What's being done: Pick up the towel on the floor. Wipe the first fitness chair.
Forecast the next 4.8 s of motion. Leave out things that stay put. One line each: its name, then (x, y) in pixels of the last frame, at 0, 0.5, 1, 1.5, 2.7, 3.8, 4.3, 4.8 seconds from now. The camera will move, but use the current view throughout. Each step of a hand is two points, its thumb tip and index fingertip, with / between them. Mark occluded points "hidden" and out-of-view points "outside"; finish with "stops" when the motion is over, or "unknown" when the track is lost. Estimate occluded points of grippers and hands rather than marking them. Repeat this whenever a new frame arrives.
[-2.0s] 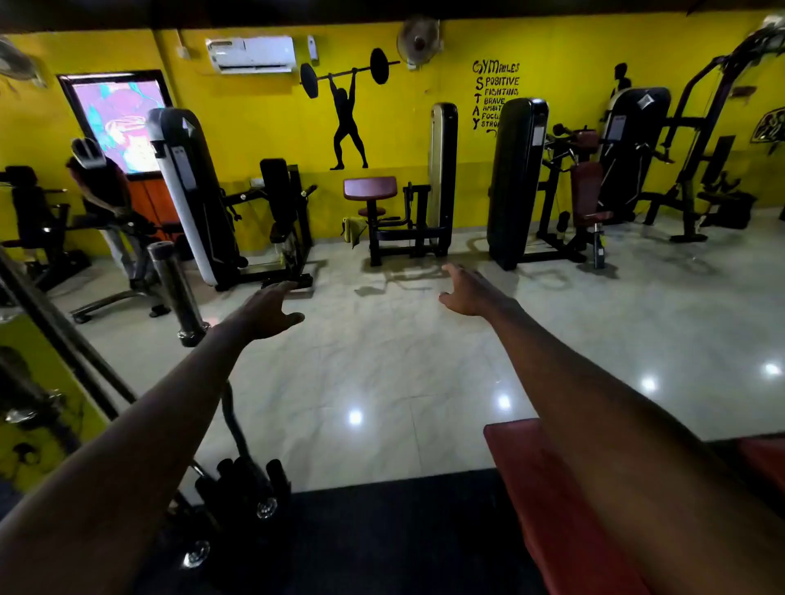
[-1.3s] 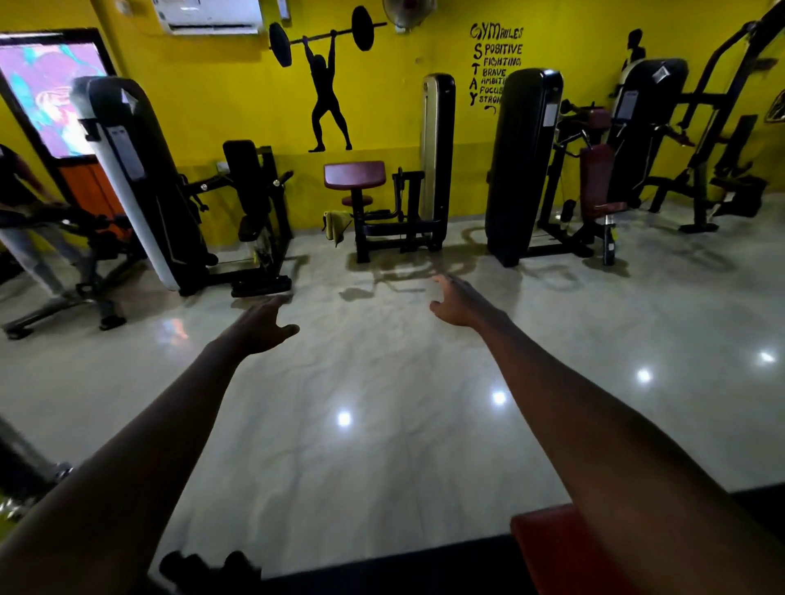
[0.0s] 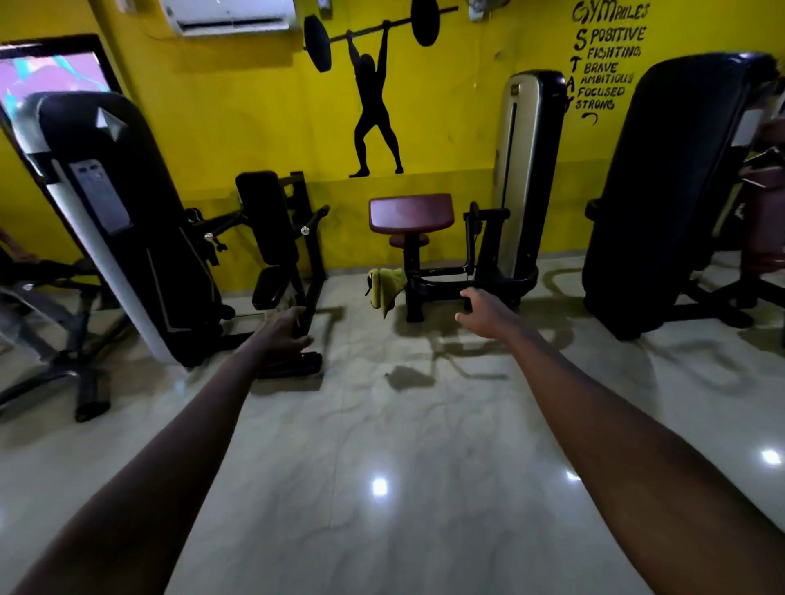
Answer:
yellow towel with dark trim: (385, 288) (385, 288) (385, 288) (385, 288) (390, 278) (446, 246) (446, 332) (493, 385)
left hand: (310, 338)/(298, 308) (315, 263)/(308, 246) (334, 240)/(328, 231) (344, 247)/(340, 243) (365, 253)/(365, 254) (452, 266)/(443, 283) (469, 305)/(461, 322) (526, 343)/(536, 352)
right hand: (457, 314)/(465, 291) (414, 247)/(420, 236) (402, 234)/(408, 228) (396, 248)/(400, 248) (397, 256)/(399, 267) (456, 222)/(462, 234) (446, 329)/(445, 327) (468, 383)/(470, 387)

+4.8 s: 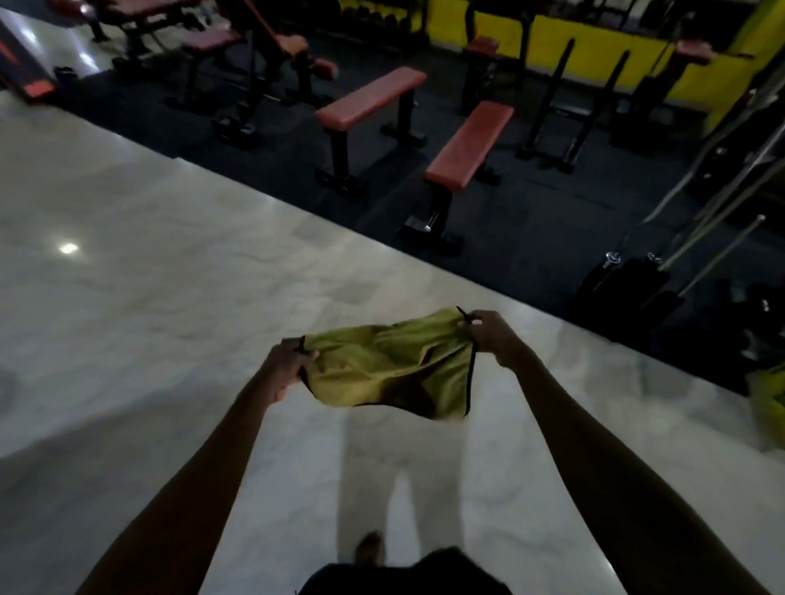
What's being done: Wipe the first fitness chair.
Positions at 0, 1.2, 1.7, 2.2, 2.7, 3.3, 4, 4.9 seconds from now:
yellow towel with dark trim: (390, 364) (396, 150) (385, 130) (419, 108) (420, 118) (459, 157) (453, 177) (438, 177)
left hand: (319, 356)/(317, 347) (398, 112)/(396, 119) (388, 86)/(391, 91) (407, 81)/(419, 86) (415, 89)/(424, 92) (430, 152)/(432, 150) (433, 171)/(421, 170) (417, 184)/(417, 182)
right hand: (458, 327)/(457, 326) (409, 120)/(404, 124) (404, 96)/(406, 92) (439, 89)/(433, 86) (423, 99)/(433, 90) (461, 141)/(467, 135) (443, 163)/(446, 153) (425, 163)/(425, 160)

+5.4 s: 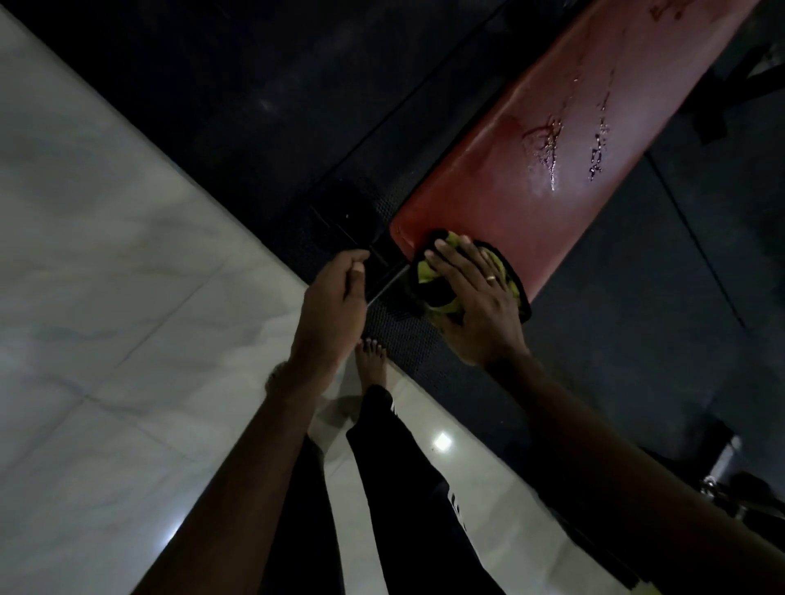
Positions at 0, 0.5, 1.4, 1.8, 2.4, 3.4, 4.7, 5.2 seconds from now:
yellow towel with dark trim: (460, 277) (508, 301) (543, 283) (524, 267) (519, 220) (502, 161) (576, 251) (575, 239)
left hand: (354, 266)/(365, 252) (439, 210)/(429, 174) (451, 185)/(434, 159) (445, 185)/(433, 158) (430, 212)/(413, 179) (429, 219)/(411, 190) (499, 163)/(479, 121) (492, 160)/(462, 129)
right hand: (434, 302)/(439, 251) (502, 295)/(528, 246) (547, 276)/(574, 248) (505, 257)/(533, 213) (514, 204)/(537, 162) (488, 143)/(494, 101) (577, 246)/(600, 224) (575, 234)/(601, 205)

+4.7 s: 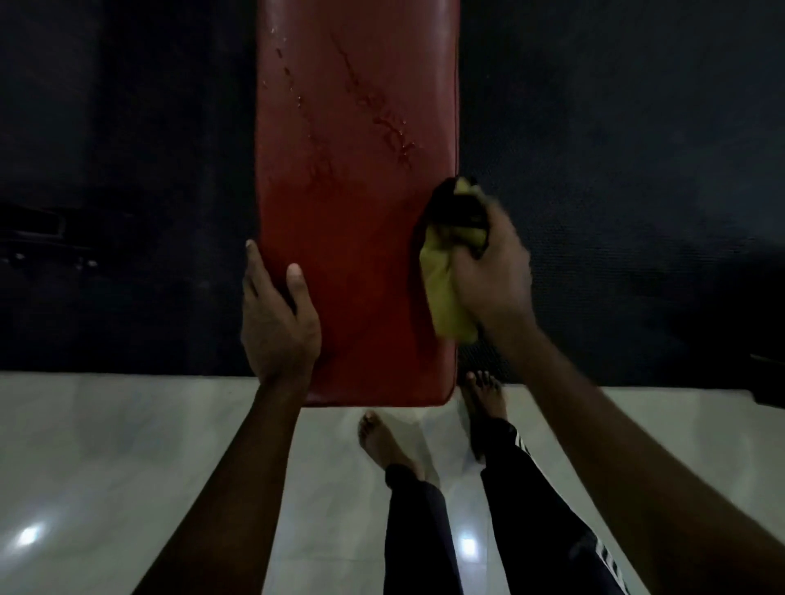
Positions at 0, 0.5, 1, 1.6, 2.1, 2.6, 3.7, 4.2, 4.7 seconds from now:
yellow towel with dark trim: (451, 258) (437, 250) (429, 190) (360, 166) (259, 188) (269, 178) (427, 176) (448, 145) (400, 45)
left hand: (291, 268)/(247, 246) (283, 272)/(246, 263) (288, 272)/(247, 268) (288, 275)/(246, 271) (294, 273)/(248, 271) (291, 274)/(250, 271) (294, 174)/(245, 175) stops
right hand: (446, 254)/(456, 203) (430, 248)/(438, 184) (413, 187)/(410, 130) (344, 184)/(336, 111) (259, 224)/(223, 171) (251, 185)/(226, 138) (408, 178)/(438, 118) (442, 125)/(459, 73) (396, 58)/outside

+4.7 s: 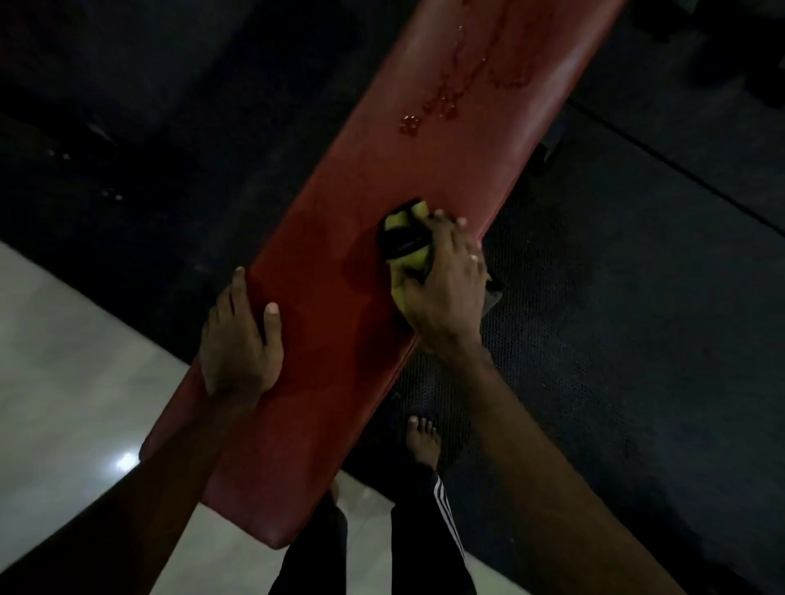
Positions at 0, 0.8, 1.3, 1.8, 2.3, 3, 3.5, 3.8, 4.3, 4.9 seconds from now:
yellow towel with dark trim: (413, 255) (332, 202) (288, 215) (382, 241) (431, 273) (441, 271) (463, 173) (399, 156) (372, 132) (482, 179)
left hand: (272, 301)/(236, 272) (270, 319)/(232, 288) (275, 324)/(239, 291) (277, 321)/(240, 287) (316, 227)/(294, 194) (328, 224)/(294, 190) (319, 223)/(285, 196) (319, 226)/(287, 197) stops
right hand: (402, 265)/(431, 218) (297, 212)/(318, 153) (276, 231)/(274, 177) (362, 258)/(376, 197) (415, 276)/(455, 226) (427, 268)/(478, 225) (450, 177)/(488, 127) (384, 166)/(402, 106) (368, 124)/(390, 69) (457, 179)/(504, 138)

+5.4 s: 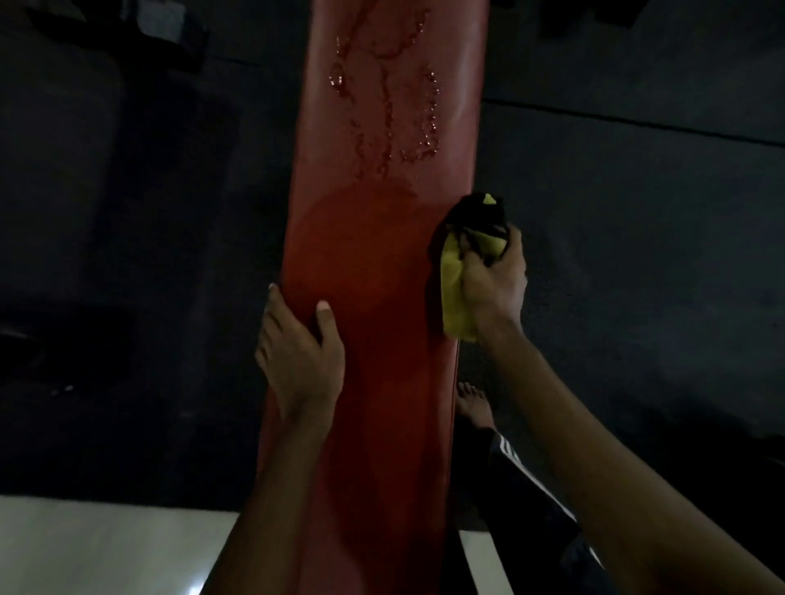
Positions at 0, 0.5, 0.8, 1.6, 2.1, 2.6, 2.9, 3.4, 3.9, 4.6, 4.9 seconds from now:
yellow towel with dark trim: (470, 260) (468, 258) (463, 189) (385, 146) (305, 140) (300, 120) (358, 107) (462, 130) (476, 153) (406, 55) (402, 15)
left hand: (322, 302)/(270, 285) (325, 276)/(275, 266) (324, 277)/(275, 269) (309, 309)/(266, 293) (311, 327)/(270, 310) (296, 261)/(275, 263) (298, 241)/(279, 239) (322, 164)/(281, 157) (322, 151)/(284, 144) (318, 155)/(276, 146) (337, 154)/(286, 140)
right hand: (467, 248)/(491, 221) (458, 254)/(486, 219) (453, 190)/(478, 141) (369, 140)/(384, 88) (282, 158)/(276, 108) (278, 131)/(269, 85) (345, 125)/(348, 65) (451, 117)/(475, 82) (473, 131)/(490, 102) (399, 78)/(388, 23) (385, 16)/outside

